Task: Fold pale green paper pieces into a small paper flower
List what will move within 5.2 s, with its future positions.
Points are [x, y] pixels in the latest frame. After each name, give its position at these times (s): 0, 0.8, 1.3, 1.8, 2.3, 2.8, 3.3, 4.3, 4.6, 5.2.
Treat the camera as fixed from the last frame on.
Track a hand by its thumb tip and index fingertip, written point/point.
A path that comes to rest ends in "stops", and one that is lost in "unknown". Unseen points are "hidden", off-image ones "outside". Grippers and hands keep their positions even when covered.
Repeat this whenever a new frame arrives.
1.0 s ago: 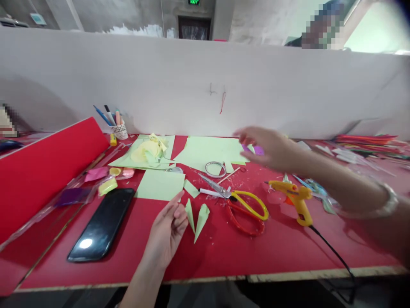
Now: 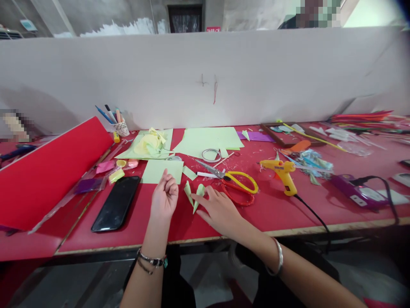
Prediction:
wide pale green rolled paper cone: [199, 194] [209, 196] [212, 194] [221, 195] [218, 204] [219, 208] [214, 199] [207, 199] stops
left hand: [166, 178]/[167, 171] [191, 190]/[183, 192] [191, 185]/[192, 181] [222, 204]/[218, 200] [220, 208]/[219, 198] [224, 215]/[219, 194] [222, 204]/[216, 197] [208, 201]/[210, 196] [209, 197]/[211, 195] [206, 202]/[210, 193]
right hand: [200, 209]/[193, 196] [219, 202]/[211, 189] [227, 197]/[219, 189] [222, 202]/[217, 197] [223, 205]/[217, 200] [223, 207]/[213, 202] [215, 211]/[211, 210] [219, 206]/[213, 202] stops

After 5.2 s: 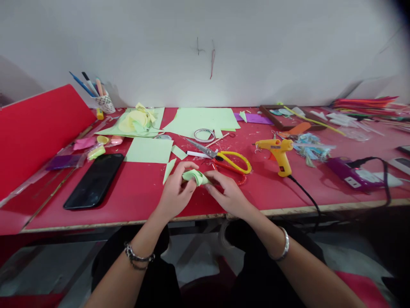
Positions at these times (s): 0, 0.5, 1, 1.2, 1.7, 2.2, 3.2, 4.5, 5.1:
wide pale green rolled paper cone: [195, 177] [197, 177] [199, 176] [204, 177] [212, 176] [214, 178] [213, 184] [214, 186] [209, 187]
left hand: [192, 179]/[197, 170] [201, 182]/[204, 175] [205, 182]/[204, 173] [206, 183]/[206, 171] [212, 184]/[213, 179] [212, 184]/[207, 182] [214, 182]/[206, 182] [211, 186]/[204, 185] [208, 187]/[206, 187]
right hand: [206, 185]/[201, 179] [203, 187]/[200, 178] [211, 183]/[204, 169] [210, 184]/[200, 171] [214, 181]/[210, 171] [216, 184]/[211, 173] [218, 188]/[211, 180] [216, 191]/[210, 186] [213, 191]/[204, 184]

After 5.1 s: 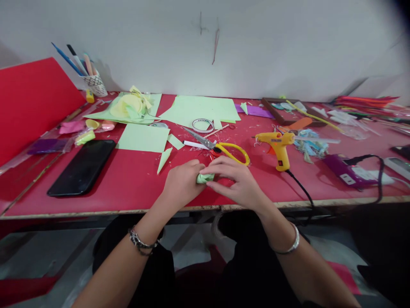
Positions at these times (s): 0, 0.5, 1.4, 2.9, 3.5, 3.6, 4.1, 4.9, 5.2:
left hand: [204, 178]/[202, 178] [208, 187]/[208, 185] [209, 181]/[205, 182] [210, 180]/[210, 177] [205, 177]/[207, 178] [207, 178]/[207, 177] [203, 177]/[204, 180] [206, 172]/[206, 178] [207, 172]/[205, 180]
right hand: [210, 182]/[200, 174] [210, 184]/[203, 178] [209, 178]/[207, 183] [211, 184]/[207, 173] [208, 180]/[207, 172] [208, 178]/[206, 169] [209, 178]/[199, 169] [210, 182]/[204, 174] [208, 184]/[204, 178]

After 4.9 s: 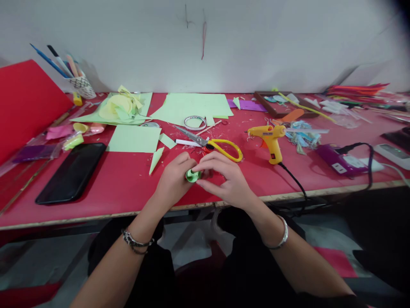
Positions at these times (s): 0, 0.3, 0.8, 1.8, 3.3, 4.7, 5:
wide pale green rolled paper cone: [192, 175] [192, 177] [193, 174] [196, 159] [199, 173] stops
left hand: [197, 171]/[197, 176] [198, 170]/[197, 178] [200, 174]/[197, 178] [199, 171]/[201, 168] [207, 180]/[197, 186] [202, 172]/[200, 169] [200, 175]/[195, 175]
right hand: [199, 180]/[192, 172] [197, 182]/[193, 177] [198, 180]/[194, 175] [203, 167]/[197, 154] [208, 168]/[207, 167] [249, 144]/[242, 149] [290, 138]/[289, 145]

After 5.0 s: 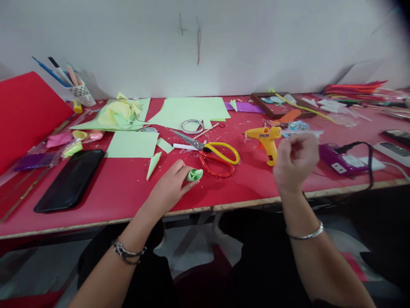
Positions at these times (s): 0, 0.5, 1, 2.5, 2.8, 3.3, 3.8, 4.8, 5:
wide pale green rolled paper cone: [195, 175] [185, 172] [181, 165] [180, 165] [181, 167] [182, 169] stops
yellow hot glue gun: [267, 139] [267, 139] [273, 129] [232, 162] [232, 162] [239, 162] stops
left hand: [197, 179]/[192, 179] [191, 175]/[181, 178] [186, 168]/[180, 172] [183, 169]/[180, 173] [185, 171]/[183, 172] [184, 173]/[182, 174] stops
right hand: [285, 140]/[284, 147] [276, 149]/[286, 144] [266, 148]/[266, 141] [223, 174]/[229, 175] [226, 174]/[233, 178] [234, 174]/[240, 178] [237, 175]/[239, 175] [241, 173]/[240, 173] [241, 173]/[242, 175]

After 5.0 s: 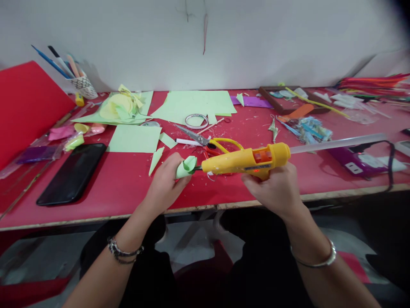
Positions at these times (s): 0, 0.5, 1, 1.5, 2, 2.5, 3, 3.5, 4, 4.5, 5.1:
wide pale green rolled paper cone: [186, 168] [186, 166] [186, 166] [185, 168] [189, 167] [191, 164] [194, 171] [191, 174] stops
yellow hot glue gun: [250, 160] [253, 159] [270, 136] [269, 140] stops
left hand: [188, 170]/[185, 174] [187, 170]/[183, 174] [189, 171]/[185, 173] [197, 172]/[188, 180] [201, 173]/[191, 179] [201, 170]/[195, 177] [202, 179]/[202, 182] [200, 182]/[201, 182] [198, 183]/[198, 183] [198, 184]/[200, 184] [199, 185]/[201, 185]
right hand: [248, 171]/[250, 174] [249, 169]/[256, 177] [256, 150]/[263, 151] [279, 138]/[294, 131] [304, 130]/[316, 122] [311, 138]/[305, 138] [214, 174]/[205, 174] [207, 178]/[196, 180] [201, 178]/[195, 180] [206, 178]/[195, 183] [210, 181]/[197, 184]

